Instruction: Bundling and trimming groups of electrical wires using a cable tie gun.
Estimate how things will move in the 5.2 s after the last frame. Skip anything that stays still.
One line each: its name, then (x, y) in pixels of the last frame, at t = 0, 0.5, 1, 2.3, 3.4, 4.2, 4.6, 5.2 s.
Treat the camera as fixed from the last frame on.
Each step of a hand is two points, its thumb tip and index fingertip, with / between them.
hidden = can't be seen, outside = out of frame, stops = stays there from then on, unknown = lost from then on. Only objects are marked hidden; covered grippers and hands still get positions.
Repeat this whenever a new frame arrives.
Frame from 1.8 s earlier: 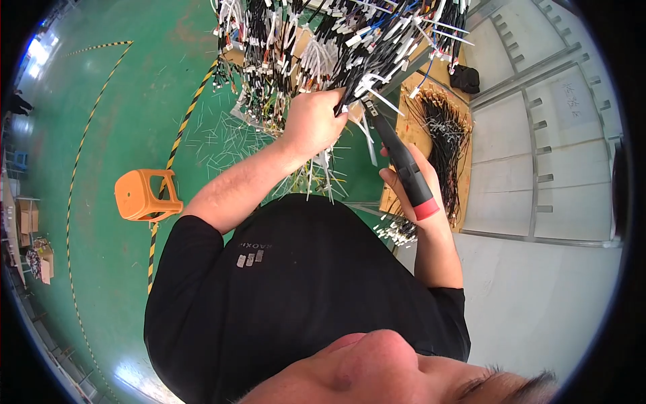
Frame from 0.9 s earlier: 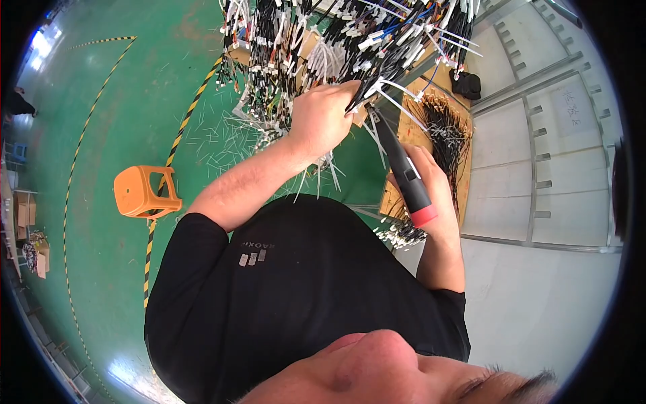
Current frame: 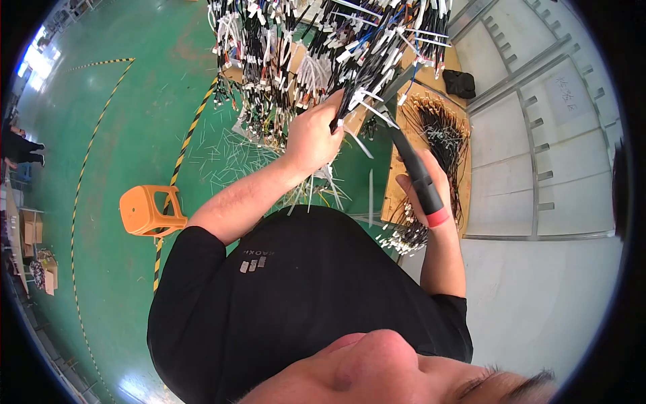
black cable tie gun with red cap: (415, 170) (422, 157) (443, 147) (465, 31) (468, 51) (453, 53) (454, 43) (437, 49)
black and white wire bundle with cable ties: (365, 73) (361, 66) (372, 69) (362, 60) (366, 61) (354, 55) (338, 49) (348, 52)
left hand: (339, 122)/(345, 95) (358, 121)/(348, 94) (367, 117)/(372, 101) (327, 99)/(346, 104) (360, 119)/(363, 101) (348, 94)/(344, 92) (307, 68)/(324, 85) (333, 80)/(350, 91)
right hand: (398, 178)/(405, 153) (399, 168)/(400, 147) (419, 159)/(422, 134) (465, 38)/(461, 9) (460, 73)/(451, 53) (448, 74)/(438, 57) (447, 64)/(440, 53) (420, 73)/(409, 42)

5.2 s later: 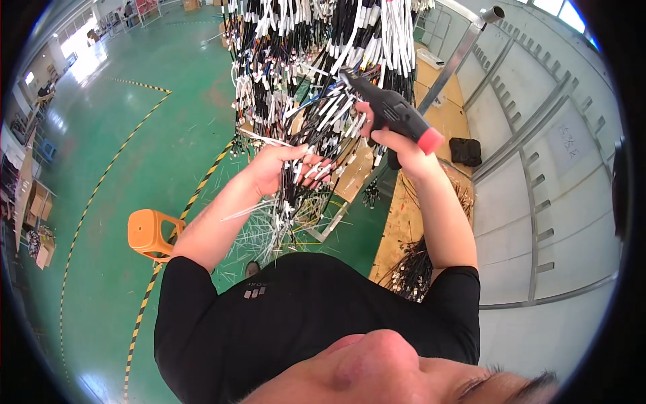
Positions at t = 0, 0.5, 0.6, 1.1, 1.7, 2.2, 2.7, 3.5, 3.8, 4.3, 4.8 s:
black cable tie gun with red cap: (395, 111) (399, 103) (405, 103) (407, 113) (431, 90) (420, 124) (416, 124) (407, 133) (399, 136) (390, 138) (382, 142)
black and white wire bundle with cable ties: (321, 119) (324, 121) (326, 118) (331, 114) (337, 113) (334, 117) (334, 115) (334, 120) (326, 119) stops
left hand: (304, 144)/(323, 155) (310, 147)/(329, 156) (310, 146)/(329, 156) (310, 144)/(329, 153) (312, 143)/(333, 161) (312, 144)/(330, 160) (319, 149)/(329, 160) (328, 161)/(341, 164) (307, 147)/(338, 159) (309, 149)/(325, 166) (308, 151)/(309, 169)
right hand: (377, 136)/(369, 107) (381, 128)/(371, 105) (384, 131)/(372, 107) (382, 144)/(372, 109) (411, 123)/(403, 95) (409, 148)/(400, 120) (411, 149)/(398, 126) (402, 155)/(390, 134) (391, 157)/(380, 133) (376, 148)/(385, 146) (374, 147)/(380, 145)

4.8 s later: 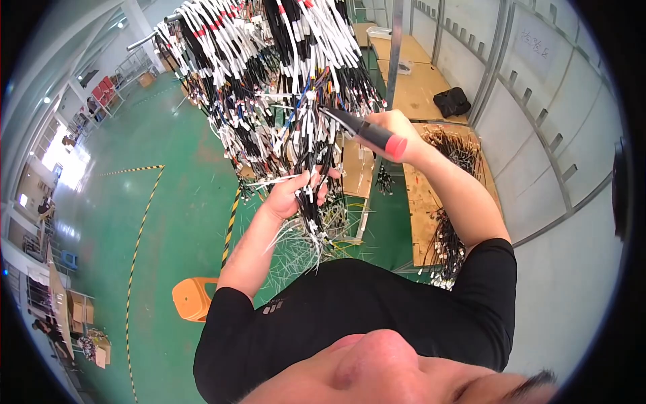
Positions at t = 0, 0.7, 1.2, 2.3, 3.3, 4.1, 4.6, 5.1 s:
black cable tie gun with red cap: (368, 132) (401, 136) (392, 172) (336, 99) (475, 46) (461, 39) (346, 52) (346, 75)
black and white wire bundle with cable ties: (311, 131) (317, 135) (324, 134) (351, 102) (407, 98) (365, 108) (363, 109) (359, 111)
left hand: (307, 169)/(315, 184) (313, 183)/(332, 166) (346, 192)/(351, 156) (369, 180)/(365, 145) (427, 145)/(423, 150) (354, 160)/(356, 157) stops
right hand: (363, 140)/(368, 136) (384, 157)/(376, 140) (379, 192)/(365, 160) (327, 129)/(326, 100) (449, 60)/(456, 25) (447, 69)/(434, 50) (358, 77)/(350, 66) (356, 95)/(357, 83)

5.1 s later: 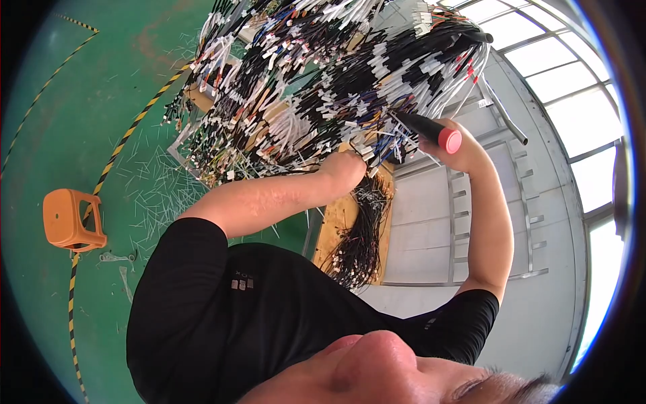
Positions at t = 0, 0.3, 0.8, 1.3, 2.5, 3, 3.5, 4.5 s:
black cable tie gun with red cap: (426, 127) (416, 152) (448, 173) (440, 157) (427, 161) (435, 190) (409, 197) (379, 207)
left hand: (348, 174)/(347, 170) (347, 171)/(346, 170) (360, 181)/(355, 157) (357, 173)/(346, 170) (343, 168)/(368, 144) (367, 184)/(371, 150) (364, 173)/(363, 175) (367, 174)/(364, 158)
right hand: (422, 148)/(426, 139) (424, 155)/(426, 143) (434, 178)/(438, 160) (430, 172)/(428, 157) (422, 172)/(429, 167) (414, 192)/(422, 175) (401, 201)/(409, 181) (389, 209)/(393, 191)

